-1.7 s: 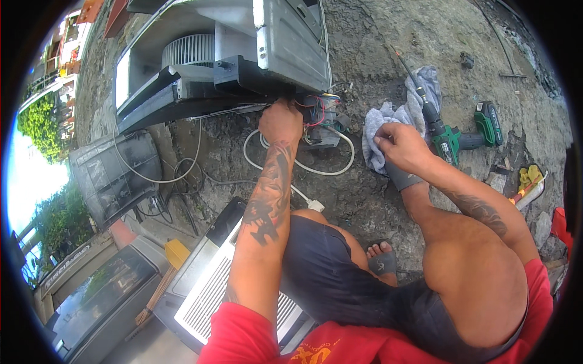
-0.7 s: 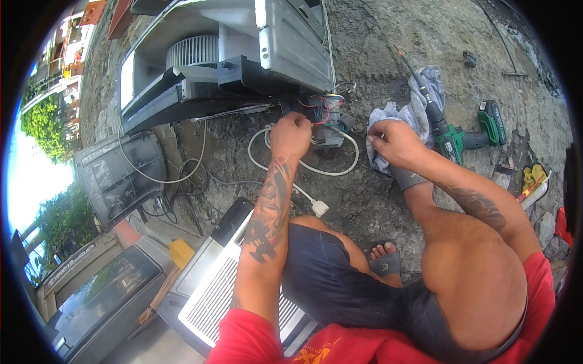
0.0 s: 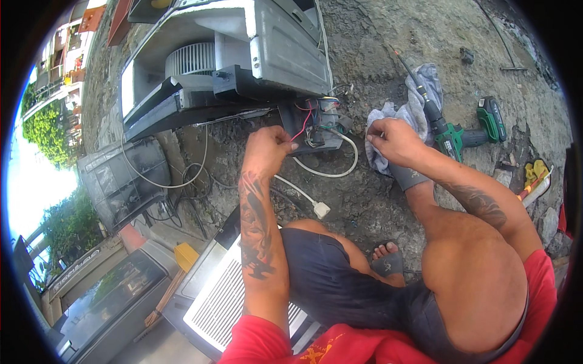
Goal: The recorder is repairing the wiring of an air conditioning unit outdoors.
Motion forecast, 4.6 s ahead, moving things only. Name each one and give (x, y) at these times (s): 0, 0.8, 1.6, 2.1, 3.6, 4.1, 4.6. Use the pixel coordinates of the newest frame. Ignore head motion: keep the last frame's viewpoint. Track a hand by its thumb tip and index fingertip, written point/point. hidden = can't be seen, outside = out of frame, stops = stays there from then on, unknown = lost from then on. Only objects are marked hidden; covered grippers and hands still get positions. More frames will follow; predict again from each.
left hand: (291, 146)/(285, 144) (292, 120)/(290, 117) (292, 120)/(290, 116) (291, 123)/(289, 119) (291, 120)/(290, 117) (292, 121)/(289, 117) (294, 124)/(294, 120)

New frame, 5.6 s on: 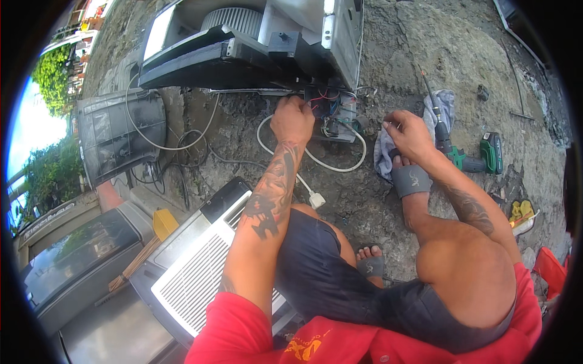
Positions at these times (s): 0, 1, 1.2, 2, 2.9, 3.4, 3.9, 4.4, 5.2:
metal electrical box with colored wires: (332, 116) (333, 121) (333, 121) (333, 121) (333, 121) (333, 121) (330, 106) (338, 101) (333, 106)
left hand: (311, 103)/(305, 104) (326, 121)/(316, 97) (327, 124)/(319, 105) (328, 136)/(320, 119) (258, 336)/(241, 318) (313, 181)/(304, 162) (342, 120)/(333, 107) (351, 128)/(337, 108) (364, 127)/(356, 110)
right hand: (387, 126)/(390, 124) (491, 293)/(488, 293) (464, 315)/(460, 314) (492, 265)/(488, 264) (455, 133)/(448, 89) (460, 125)/(452, 85) (405, 141)/(408, 120) (363, 98)/(371, 90) (369, 88)/(375, 100)

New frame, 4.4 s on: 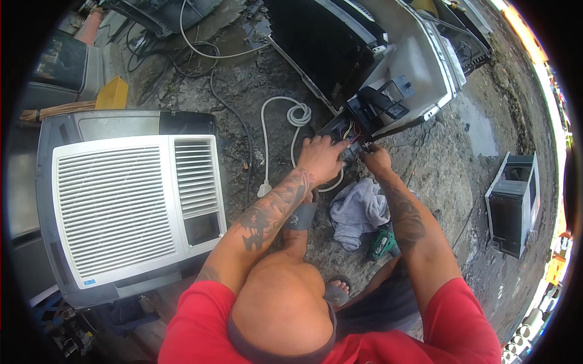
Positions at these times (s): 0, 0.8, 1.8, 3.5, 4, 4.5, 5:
metal electrical box with colored wires: (344, 136) (343, 137) (343, 143) (344, 136) (345, 133) (352, 138) (355, 141)
left hand: (341, 162)/(345, 141) (354, 170)/(359, 155) (332, 164)/(321, 142) (338, 140)/(331, 135) (345, 137)/(338, 136) (349, 133)/(350, 125) (356, 133)/(349, 127)
right hand: (359, 150)/(366, 150) (376, 149)/(370, 160) (368, 159)/(362, 165) (368, 144)/(360, 147) (369, 147)/(362, 150) (361, 147)/(359, 144) (363, 150)/(360, 146)

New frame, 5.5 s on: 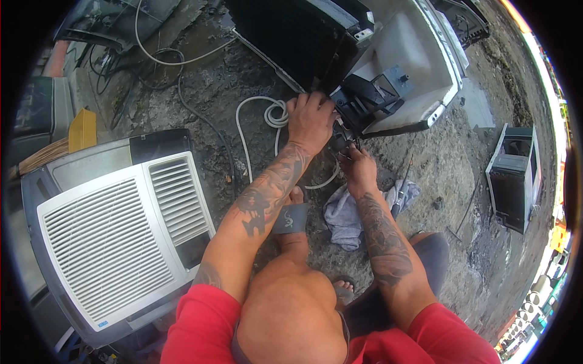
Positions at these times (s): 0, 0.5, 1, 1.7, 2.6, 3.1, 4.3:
metal electrical box with colored wires: (339, 135) (343, 131) (342, 132) (338, 124) (337, 127) (336, 124) (331, 121)
small black capacitor: (438, 203) (438, 203) (438, 203) (438, 203) (434, 179) (444, 209) (368, 163)
left hand: (339, 115)/(332, 107) (345, 129)/(334, 117) (336, 114)/(315, 91) (325, 109)/(306, 100) (277, 199)/(276, 199) (364, 160)/(358, 147) (352, 152)/(345, 147)
right hand: (353, 144)/(350, 147) (351, 143)/(349, 143) (351, 144)/(347, 142) (349, 139)/(343, 135) (423, 182)/(427, 182) (439, 210)/(443, 204) (370, 153)/(371, 150)

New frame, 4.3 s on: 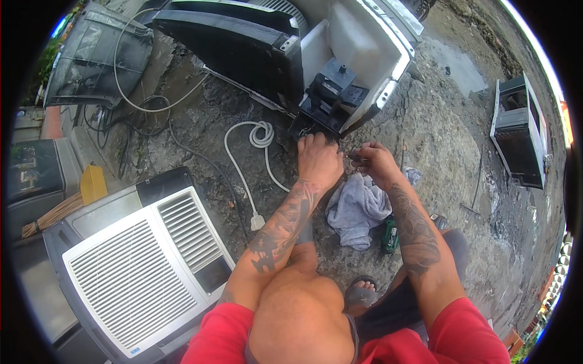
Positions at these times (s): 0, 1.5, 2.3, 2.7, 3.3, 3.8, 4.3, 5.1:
gray cloth rag: (357, 209) (351, 225) (362, 206) stops
small black capacitor: (359, 159) (357, 209) hidden hidden hidden hidden hidden hidden
left hand: (339, 154)/(332, 150) (362, 184)/(346, 154) (307, 223)/(311, 202) (310, 350)/(318, 300) (302, 348)/(274, 323) outside (432, 331)/(436, 322) (492, 347)/(489, 326)
right hand: (359, 149)/(360, 146) (361, 211)/(361, 211) (403, 231)/(402, 201) (404, 327)/(417, 261) (412, 355)/(409, 295) (494, 232)/(461, 197) (396, 341)/(324, 296) outside

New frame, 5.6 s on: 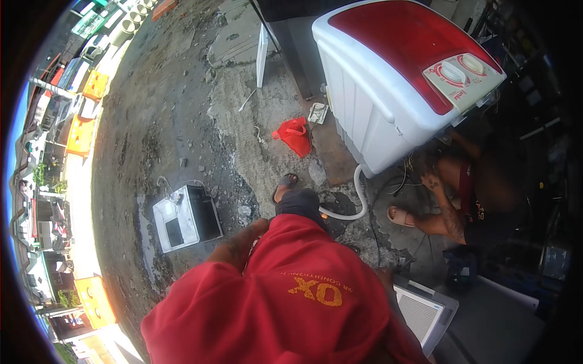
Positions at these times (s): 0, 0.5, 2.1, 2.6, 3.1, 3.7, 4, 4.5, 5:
gray cloth rag: (327, 281) (327, 281) (332, 275) (316, 293) (259, 330) (234, 267) (230, 274) (260, 264) (246, 262)
white control panel with wires: (317, 113) (317, 113) (325, 74) (295, 106) (311, 186) (327, 243) (310, 263) (328, 289) (352, 286)
left hand: (273, 231)/(271, 231) (264, 145)/(259, 143) (322, 102)/(314, 99) (292, 117)/(296, 115) (296, 185)/(316, 186) (300, 238)/(325, 245) (278, 266)/(315, 268) (295, 295)/(338, 287) (320, 297)/(375, 284)
right hand: (374, 269)/(373, 273) (295, 265)/(292, 265) (312, 291)/(310, 289) (295, 313)/(298, 312) (221, 348)/(235, 349) (234, 290)/(250, 292) (249, 287)/(268, 287) (279, 274)/(296, 280) (276, 265)/(291, 267)

